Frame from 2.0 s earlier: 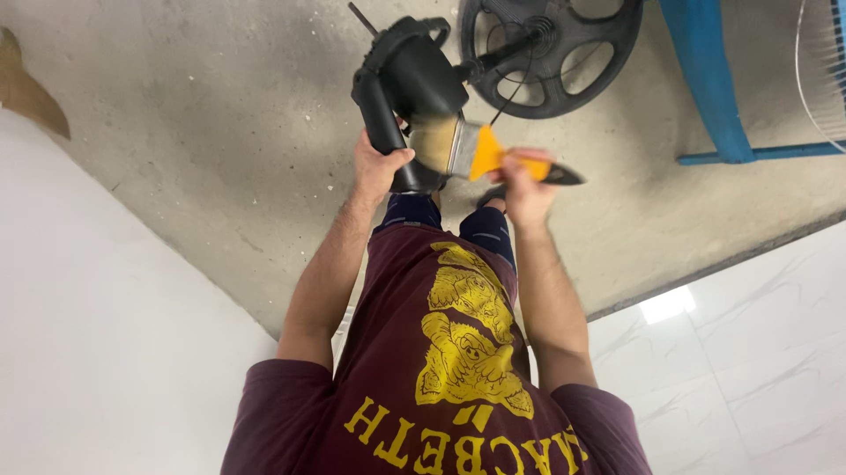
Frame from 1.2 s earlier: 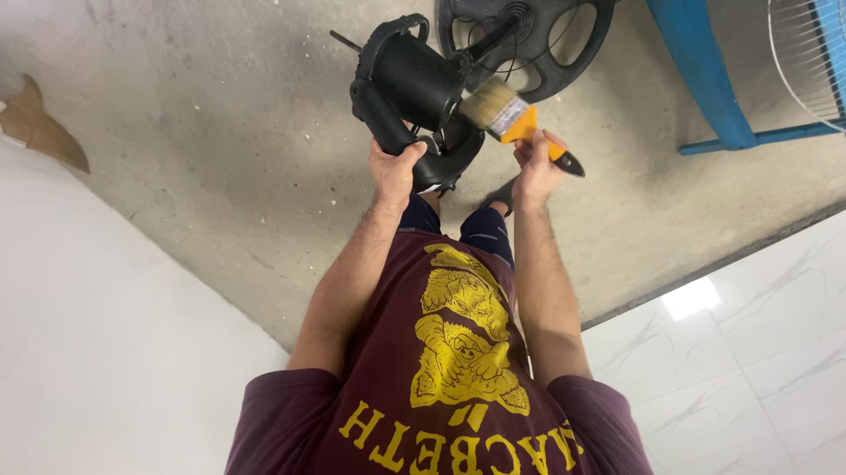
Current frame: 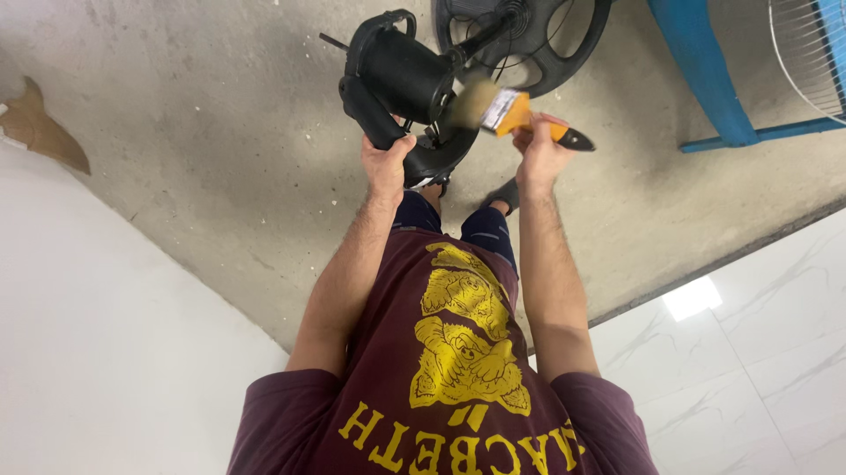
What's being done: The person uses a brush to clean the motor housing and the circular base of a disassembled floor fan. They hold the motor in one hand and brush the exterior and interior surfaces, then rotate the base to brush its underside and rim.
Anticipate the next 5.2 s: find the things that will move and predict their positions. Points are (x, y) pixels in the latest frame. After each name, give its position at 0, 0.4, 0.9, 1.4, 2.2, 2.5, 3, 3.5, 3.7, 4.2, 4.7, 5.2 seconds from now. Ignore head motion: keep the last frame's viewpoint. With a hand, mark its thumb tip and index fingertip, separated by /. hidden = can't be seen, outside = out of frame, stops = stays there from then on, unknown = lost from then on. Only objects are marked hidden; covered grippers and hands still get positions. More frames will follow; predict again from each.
paintbrush with orange and black handle: (513, 113) (498, 115) (506, 106) (510, 95) (522, 87) (489, 109) (478, 125) (491, 105) (491, 123) (501, 97) (485, 121) (469, 115)
black disassembled floor fan: (407, 77) (403, 75) (404, 78) (399, 77) (401, 73) (400, 77) (399, 77) (401, 78) (399, 78) (396, 78) (376, 93) (382, 93)
left hand: (411, 138)/(390, 115) (410, 139)/(388, 117) (408, 141)/(386, 117) (402, 137)/(381, 116) (400, 138)/(381, 114) (398, 139)/(380, 113) (398, 139)/(377, 116) (400, 140)/(381, 117) (400, 139)/(382, 119) (398, 137)/(382, 116) (378, 148)/(359, 128) (383, 148)/(367, 128)
right hand: (538, 115)/(535, 112) (532, 114)/(531, 112) (529, 113)/(531, 109) (519, 123)/(530, 107) (517, 127)/(518, 113) (507, 138)/(504, 126) (498, 150)/(494, 138) (509, 132)/(511, 118) (525, 139)/(530, 124) (534, 114)/(538, 102) (516, 133)/(518, 118) (486, 137)/(485, 124)

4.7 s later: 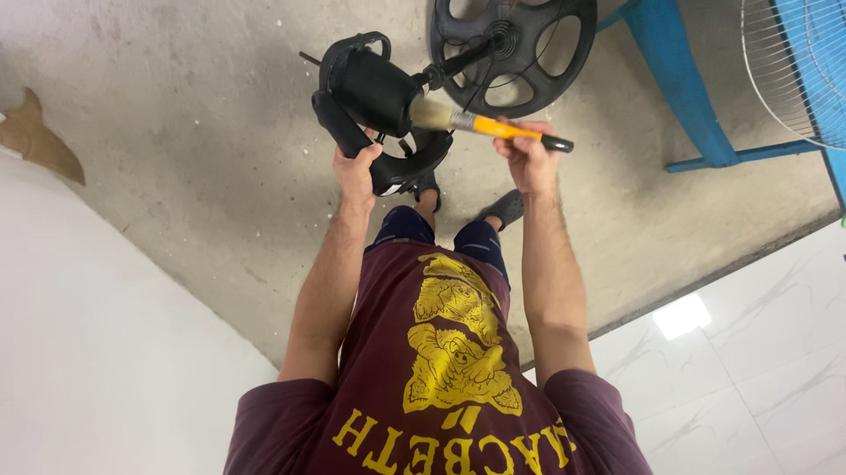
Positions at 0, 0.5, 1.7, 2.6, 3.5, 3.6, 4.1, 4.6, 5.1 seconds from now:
paintbrush with orange and black handle: (484, 125) (469, 119) (479, 135) (500, 122) (490, 127) (476, 140) (497, 136) (507, 118) (488, 126)
black disassembled floor fan: (377, 92) (382, 93) (392, 87) (394, 89) (400, 86) (396, 82) (399, 83) stops
left hand: (377, 148)/(358, 126) (382, 147)/(366, 127) (389, 147)/(372, 125) (392, 148)/(377, 130) (396, 141)/(382, 124) (394, 140)/(381, 122) (398, 138)/(384, 122) stops
right hand: (514, 139)/(517, 125) (485, 142)/(484, 129) (501, 148)/(500, 135) (548, 123)/(536, 131) (532, 136)/(525, 139) (521, 143)/(517, 146) (535, 141)/(529, 143) (545, 135)/(535, 137) (530, 131)/(522, 137)

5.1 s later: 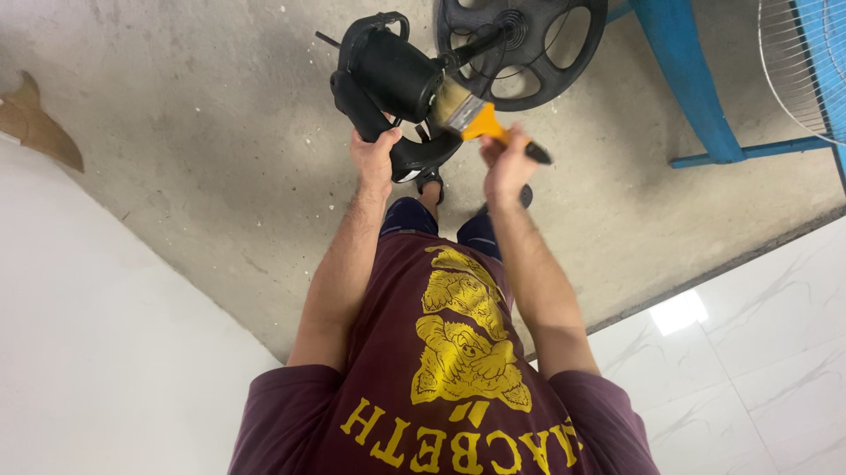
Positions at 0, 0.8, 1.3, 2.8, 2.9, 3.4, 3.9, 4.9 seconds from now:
paintbrush with orange and black handle: (481, 120) (501, 119) (472, 125) (512, 121) (491, 126) (477, 134) (486, 150) (440, 106)
black disassembled floor fan: (397, 75) (394, 82) (390, 79) (393, 86) (395, 86) (396, 83) (400, 83) (419, 92)
left hand: (395, 131)/(381, 115) (390, 138)/(378, 122) (384, 136)/(371, 116) (390, 149)/(373, 126) (391, 148)/(374, 126) (393, 144)/(376, 121) (396, 141)/(381, 117) (424, 167)/(407, 147)
right hand: (523, 124)/(515, 131) (538, 120)/(523, 126) (513, 121)/(504, 125) (547, 127)/(537, 131) (532, 128)/(525, 131) (522, 136)/(517, 140) (530, 149)/(521, 152) (472, 76)/(475, 86)

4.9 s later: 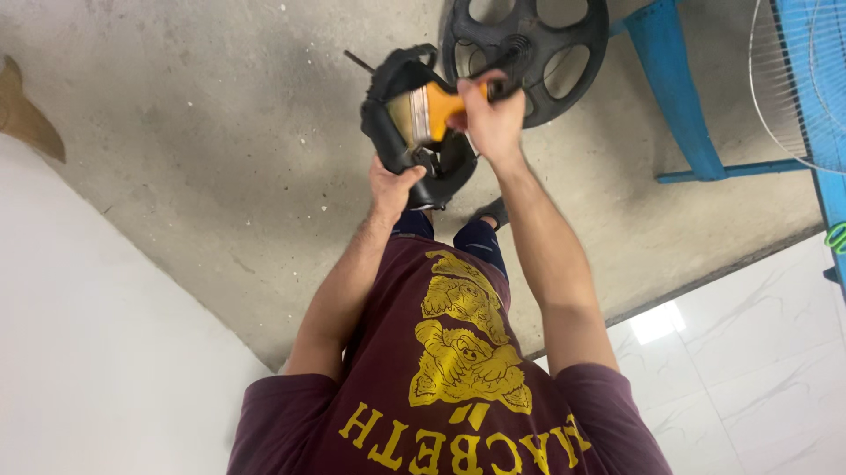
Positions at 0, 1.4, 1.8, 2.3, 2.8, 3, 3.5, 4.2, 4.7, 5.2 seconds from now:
paintbrush with orange and black handle: (439, 111) (436, 151) (496, 131) (488, 156) (527, 101) (501, 122) (554, 90) (450, 139) (454, 116) (442, 134)
black disassembled floor fan: (418, 95) (426, 116) (410, 140) (397, 116) (404, 81) (394, 77) (388, 110) (371, 131) stops
left hand: (421, 170)/(404, 150) (418, 196)/(403, 163) (398, 201)/(372, 161) (393, 170)/(350, 141) (404, 127)/(365, 102) (396, 122)/(357, 98) (375, 177)/(342, 139) (337, 191)/(317, 146) (324, 188)/(310, 144) (324, 187)/(311, 142)
right hand: (472, 82)/(475, 92) (474, 155)/(481, 146) (501, 154)/(507, 151) (508, 168)/(513, 162) (516, 132)/(524, 126) (531, 127)/(532, 124) (575, 107)/(579, 105) (480, 124)/(481, 123) (472, 107)/(473, 107) (459, 112)/(460, 114)

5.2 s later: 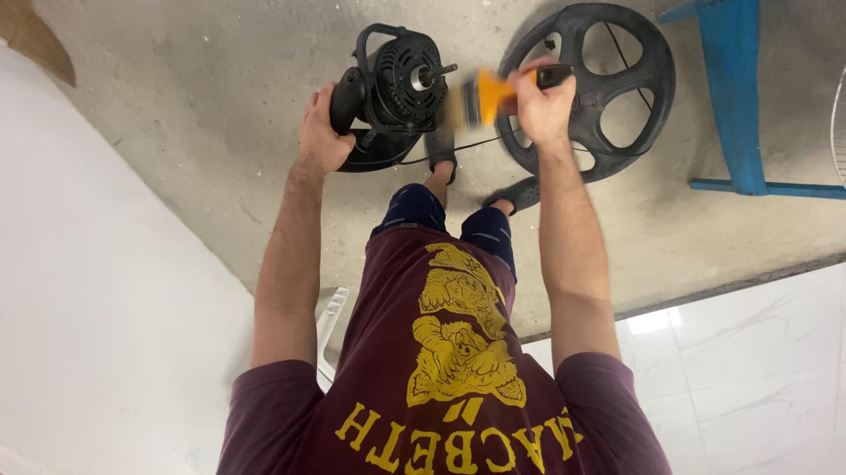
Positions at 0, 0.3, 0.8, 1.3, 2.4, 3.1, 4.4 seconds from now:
paintbrush with orange and black handle: (489, 98) (508, 68) (503, 75) (487, 72) (506, 88) (540, 96) (532, 80)
black disassembled floor fan: (403, 86) (406, 87) (403, 82) (390, 81) (423, 85) (424, 62) (415, 68)
left hand: (346, 139)/(338, 85) (348, 138)/(343, 84) (347, 134)/(339, 79) (337, 137)/(324, 84) (366, 133)/(359, 81) (374, 125)/(356, 70) (387, 103)/(354, 96)
right hand: (513, 76)/(513, 78) (527, 68)/(525, 68) (537, 69)/(536, 70) (513, 76)/(514, 71) (540, 74)/(538, 78) (577, 102)/(576, 100) (552, 97)/(551, 98)

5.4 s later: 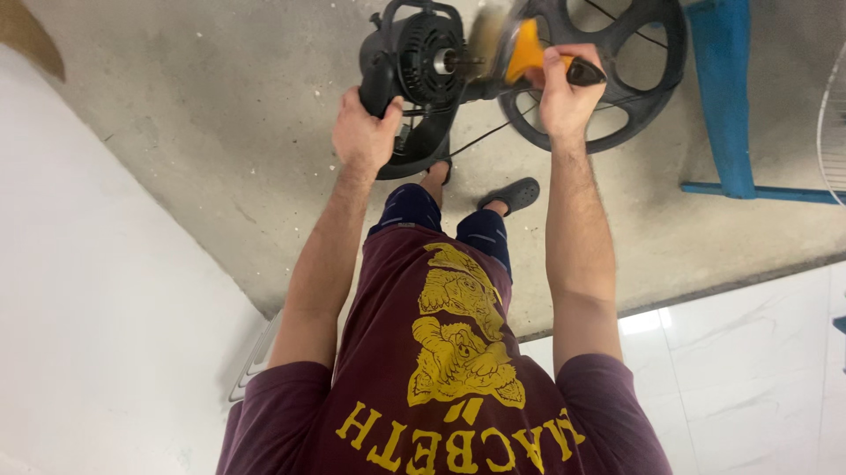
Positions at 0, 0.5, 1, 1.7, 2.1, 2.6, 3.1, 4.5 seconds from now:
paintbrush with orange and black handle: (524, 51) (518, 74) (498, 130) (499, 101) (515, 66) (515, 71) (495, 128) (615, 158)
black disassembled floor fan: (423, 62) (427, 62) (427, 62) (423, 60) (424, 62) (424, 62) (422, 61) (450, 108)
left hand: (399, 103)/(366, 92) (402, 102)/(368, 94) (401, 100)/(368, 93) (397, 100)/(365, 93) (399, 100)/(365, 92) (400, 101)/(366, 94) (397, 101)/(363, 94) (428, 155)/(393, 124)
right hand: (548, 60)/(546, 62) (546, 65)/(541, 65) (530, 83)/(526, 86) (529, 69)/(529, 71) (533, 67)/(532, 69) (539, 62)/(536, 62) (514, 83)/(512, 86) (647, 171)/(646, 170)

